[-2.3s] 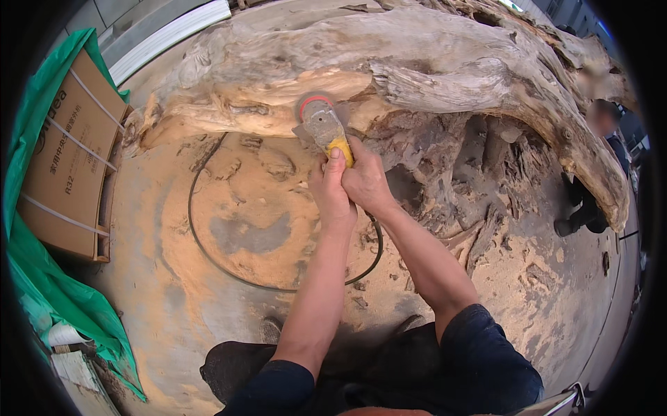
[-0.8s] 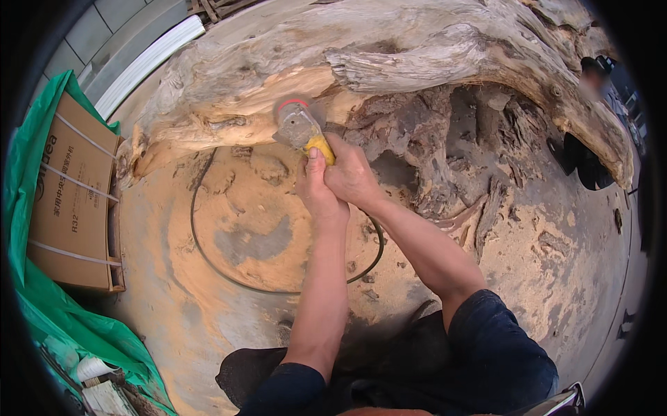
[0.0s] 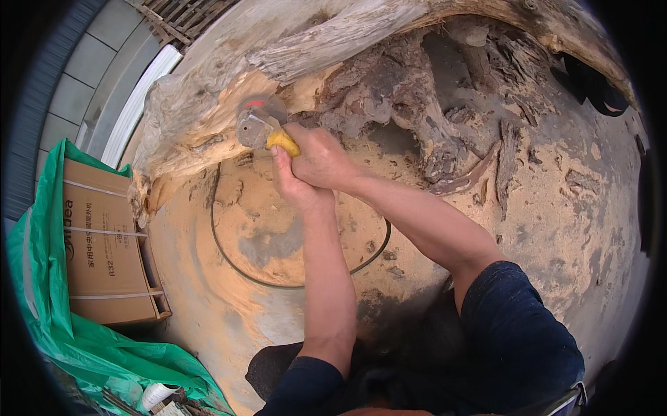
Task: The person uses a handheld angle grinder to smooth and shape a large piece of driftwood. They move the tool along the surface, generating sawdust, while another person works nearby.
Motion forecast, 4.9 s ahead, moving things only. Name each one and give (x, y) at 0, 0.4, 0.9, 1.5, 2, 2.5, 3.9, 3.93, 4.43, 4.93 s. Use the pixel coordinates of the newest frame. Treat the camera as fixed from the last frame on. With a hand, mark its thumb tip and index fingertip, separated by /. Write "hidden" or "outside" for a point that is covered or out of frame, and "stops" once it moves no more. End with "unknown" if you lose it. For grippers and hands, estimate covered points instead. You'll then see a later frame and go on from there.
yellow angle grinder with red brush head: (267, 130) (306, 110) (321, 105) (337, 100) (341, 101) (346, 100) (331, 102) (322, 105) (346, 97) (306, 118)
right hand: (282, 153)/(291, 144) (322, 134)/(328, 125) (336, 129)/(340, 121) (352, 127)/(353, 121) (353, 129)/(356, 121) (359, 123)/(361, 118) (343, 127)/(344, 119) (339, 128)/(340, 120) (350, 122)/(353, 111) (326, 140)/(328, 130)

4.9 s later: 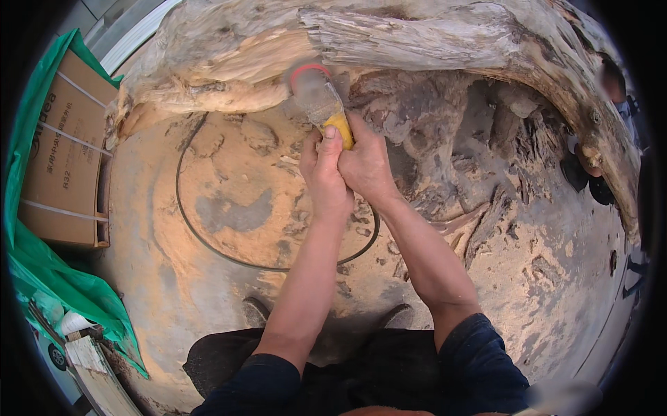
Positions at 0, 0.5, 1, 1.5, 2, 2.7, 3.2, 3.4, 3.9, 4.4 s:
yellow angle grinder with red brush head: (323, 105) (343, 102) (343, 101) (347, 104) (365, 102) (335, 109) (361, 106) (398, 104) (373, 109) (389, 103)
left hand: (328, 129)/(337, 124) (349, 127)/(355, 123) (344, 128)/(351, 124) (350, 130)/(357, 126) (369, 125)/(375, 122) (336, 132)/(348, 127) (361, 129)/(369, 125) (398, 126)/(402, 125) (374, 133)/(381, 128) (387, 122)/(392, 121)
right hand: (333, 137)/(339, 128) (350, 133)/(356, 120) (343, 134)/(349, 121) (349, 137)/(355, 122) (366, 131)/(372, 120) (345, 139)/(349, 129) (367, 138)/(371, 124) (398, 136)/(400, 122) (375, 139)/(381, 130) (386, 131)/(391, 121)

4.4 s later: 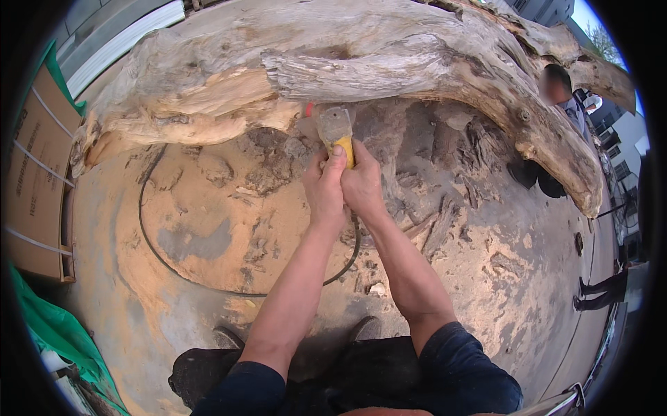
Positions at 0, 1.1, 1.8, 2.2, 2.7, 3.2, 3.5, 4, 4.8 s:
yellow angle grinder with red brush head: (336, 130) (332, 140) (390, 226) (391, 234) (389, 247) (403, 246) (413, 246) (425, 204) (442, 136)
left hand: (334, 147)/(339, 146) (336, 160)/(341, 156) (381, 251)/(361, 238) (393, 253)/(384, 230) (436, 99)/(457, 71) (436, 91)/(452, 70) (431, 159)/(435, 138) (425, 234)/(417, 222) (437, 166)/(422, 149)
right hand: (334, 156)/(338, 147) (332, 166)/(338, 157) (378, 249)/(377, 236) (380, 256)/(379, 245) (379, 265)/(378, 251) (393, 265)/(392, 249) (402, 264)/(401, 249) (406, 226)/(414, 216) (419, 159)/(428, 150)

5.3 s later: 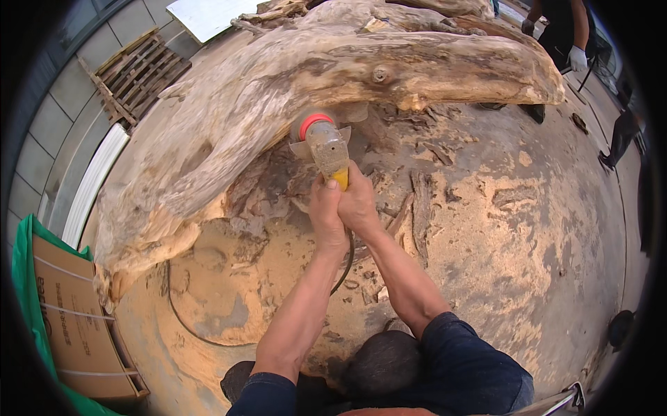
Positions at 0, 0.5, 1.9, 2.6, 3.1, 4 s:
yellow angle grinder with red brush head: (328, 151) (320, 143) (329, 163) (309, 155) (329, 155) (325, 151)
left hand: (328, 185)/(331, 170) (324, 178)/(339, 168) (334, 193)/(335, 182) (319, 183)/(309, 170) unknown
right hand: (321, 186)/(331, 169) (322, 177)/(336, 166) (325, 197)/(334, 184) (299, 190)/(309, 176) (309, 186)/(316, 177) (304, 186)/(308, 179)

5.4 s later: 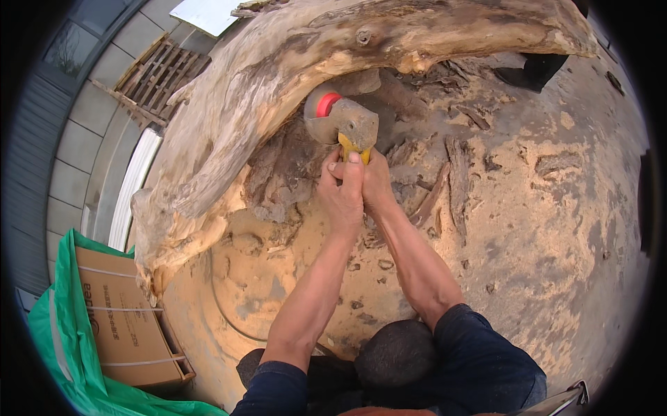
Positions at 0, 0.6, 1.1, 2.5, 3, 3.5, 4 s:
yellow angle grinder with red brush head: (353, 127) (345, 125) (356, 125) (354, 111) (334, 109) (336, 117) (343, 124)
left hand: (355, 154)/(345, 147) (347, 157)/(338, 145) (354, 156)/(350, 144) (340, 148)/(348, 136) (321, 145)/(343, 135) (327, 151)/(348, 141) (336, 155)/(347, 144)
right hand: (335, 163)/(342, 153) (329, 165)/(339, 151) (338, 164)/(349, 149) (336, 148)/(345, 133) (326, 143)/(338, 126) (332, 151)/(344, 135) (336, 156)/(346, 143)

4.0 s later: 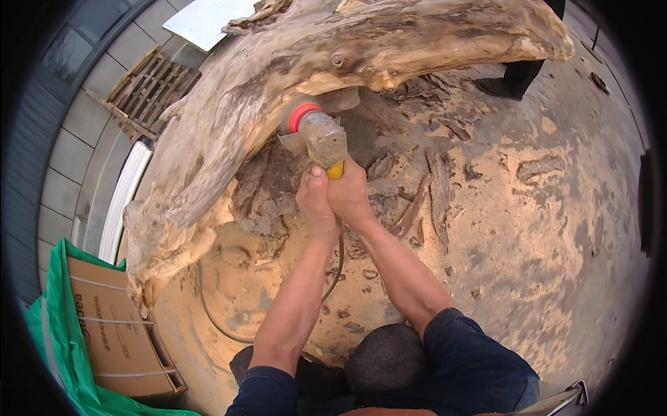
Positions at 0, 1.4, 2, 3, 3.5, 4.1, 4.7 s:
yellow angle grinder with red brush head: (323, 139) (297, 147) (309, 145) (299, 174) (287, 189) (357, 202) (335, 204)
left hand: (317, 168)/(328, 158) (293, 173)/(307, 166) (303, 175)/(306, 167) (300, 199)/(304, 191) (290, 215)/(293, 205) (360, 226)/(355, 217) (328, 230)/(346, 216)
right hand: (317, 170)/(326, 157) (297, 175)/(305, 164) (296, 180)/(307, 171) (292, 206)/(301, 194) (287, 219)/(291, 209) (352, 233)/(362, 220) (324, 239)/(344, 231)

